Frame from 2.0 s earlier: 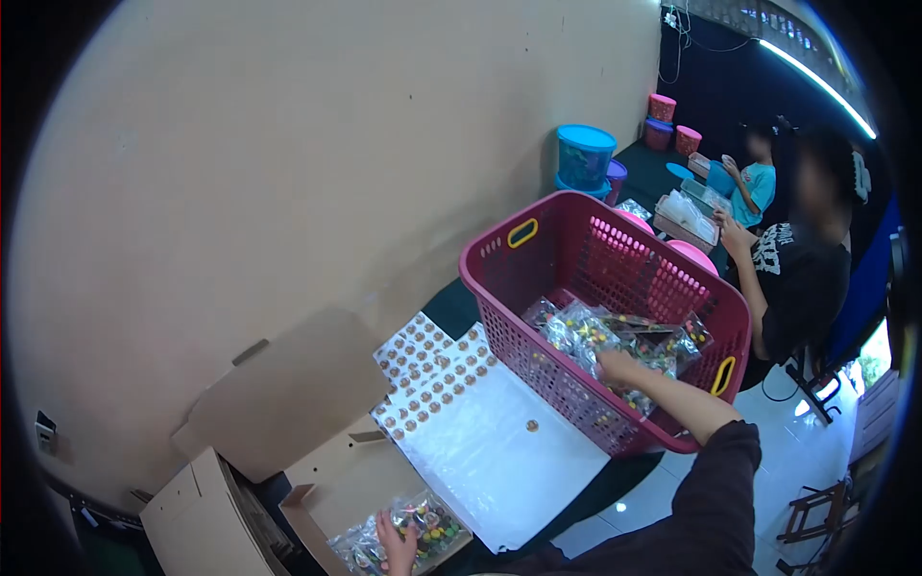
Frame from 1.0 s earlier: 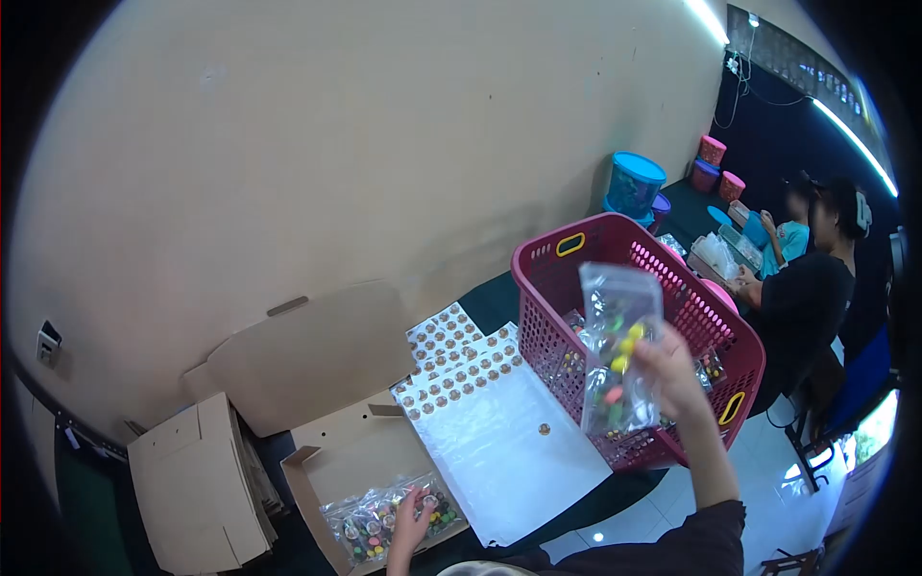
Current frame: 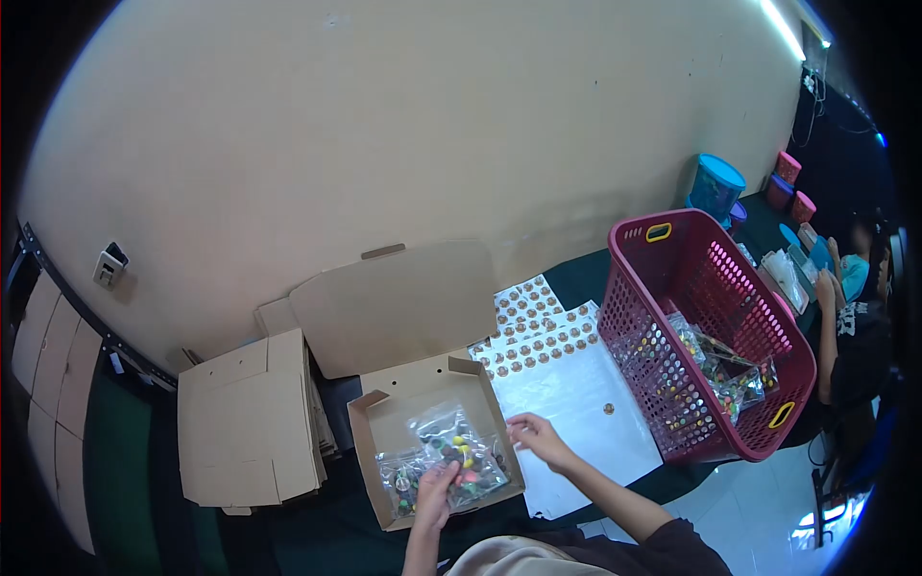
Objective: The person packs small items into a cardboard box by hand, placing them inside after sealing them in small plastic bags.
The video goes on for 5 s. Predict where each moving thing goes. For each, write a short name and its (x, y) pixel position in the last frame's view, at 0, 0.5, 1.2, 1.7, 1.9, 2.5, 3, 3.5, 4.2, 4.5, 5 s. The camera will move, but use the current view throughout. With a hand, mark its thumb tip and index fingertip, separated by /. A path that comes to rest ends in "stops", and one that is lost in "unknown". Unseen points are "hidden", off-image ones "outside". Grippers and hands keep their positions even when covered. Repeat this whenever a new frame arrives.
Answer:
clear zip bag of colorful candies: (458, 452) (430, 445) (431, 426) (442, 431) (438, 439) (437, 447) (424, 442) (420, 440) (432, 448) stops
round label sticker: hidden hidden (493, 373) (451, 424) (443, 442) (435, 452) (429, 450) (436, 453) stops
left hand: (458, 467)/(462, 468) (433, 459)/(439, 461) (437, 439)/(438, 432) (437, 441)/(444, 433) (427, 446)/(443, 438) (431, 460)/(439, 451) (419, 454)/(432, 449) (410, 451)/(430, 450) (432, 463)/(440, 461) stops
right hand: (510, 433)/(507, 425) (493, 382)/(496, 374) (493, 368)/(493, 372) (464, 421)/(462, 413) (453, 441)/(454, 430) (445, 454)/(452, 440) (440, 446)/(450, 436) (448, 455)/(447, 448) (449, 458)/(452, 453) stops

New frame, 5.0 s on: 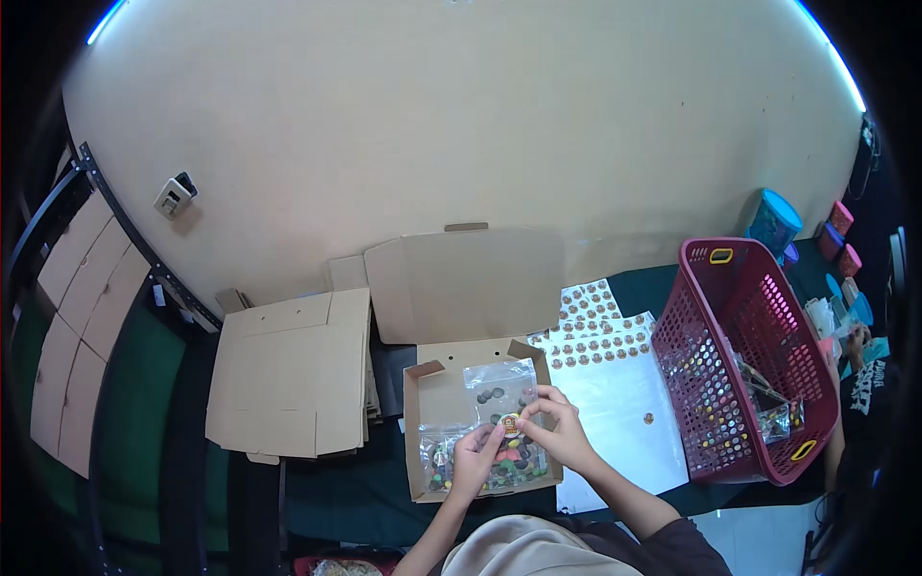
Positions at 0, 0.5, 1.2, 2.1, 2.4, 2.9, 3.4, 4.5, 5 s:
clear zip bag of colorful candies: (504, 418) (502, 419) (499, 421) (500, 423) (507, 421) (510, 424) (508, 424) (511, 450) (486, 451)
left hand: (499, 428)/(509, 430) (496, 429)/(505, 430) (493, 429)/(492, 420) (493, 428)/(492, 422) (499, 433)/(497, 421) (505, 440)/(502, 427) (501, 432)/(499, 427) (513, 430)/(507, 426) (461, 410)/(460, 416)
right hand: (520, 426)/(526, 421) (512, 431)/(521, 412) (512, 428)/(514, 420) (508, 440)/(513, 423) (515, 434)/(518, 423) (519, 425)/(520, 425) (516, 428)/(519, 426) (523, 432)/(528, 418) (502, 444)/(508, 440)

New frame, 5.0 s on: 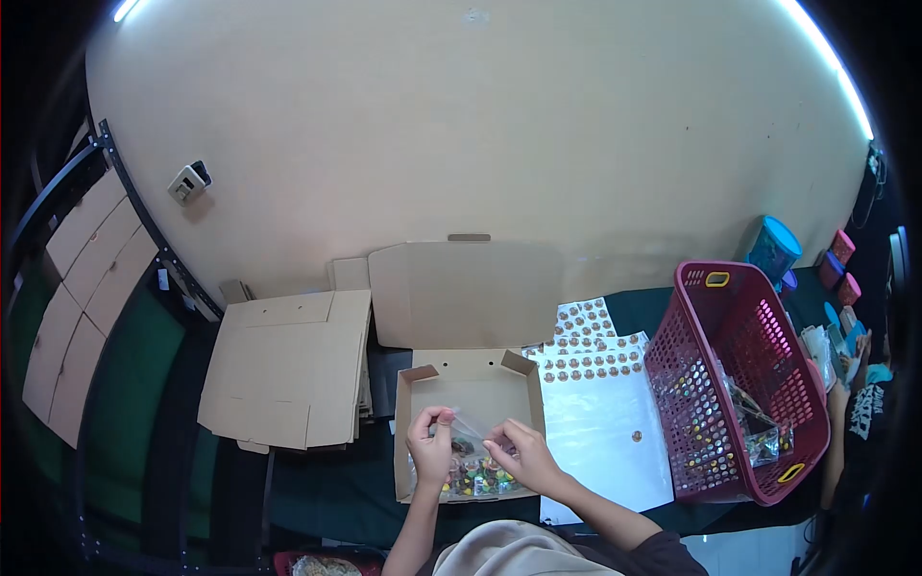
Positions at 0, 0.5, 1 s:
clear zip bag of colorful candies: (473, 452) (487, 440) (497, 460)
left hand: (451, 411)/(450, 416) (468, 417)/(460, 407) (497, 433)/(497, 431)
right hand: (488, 446)/(495, 442) (513, 442)/(514, 443) (514, 438)/(524, 431)

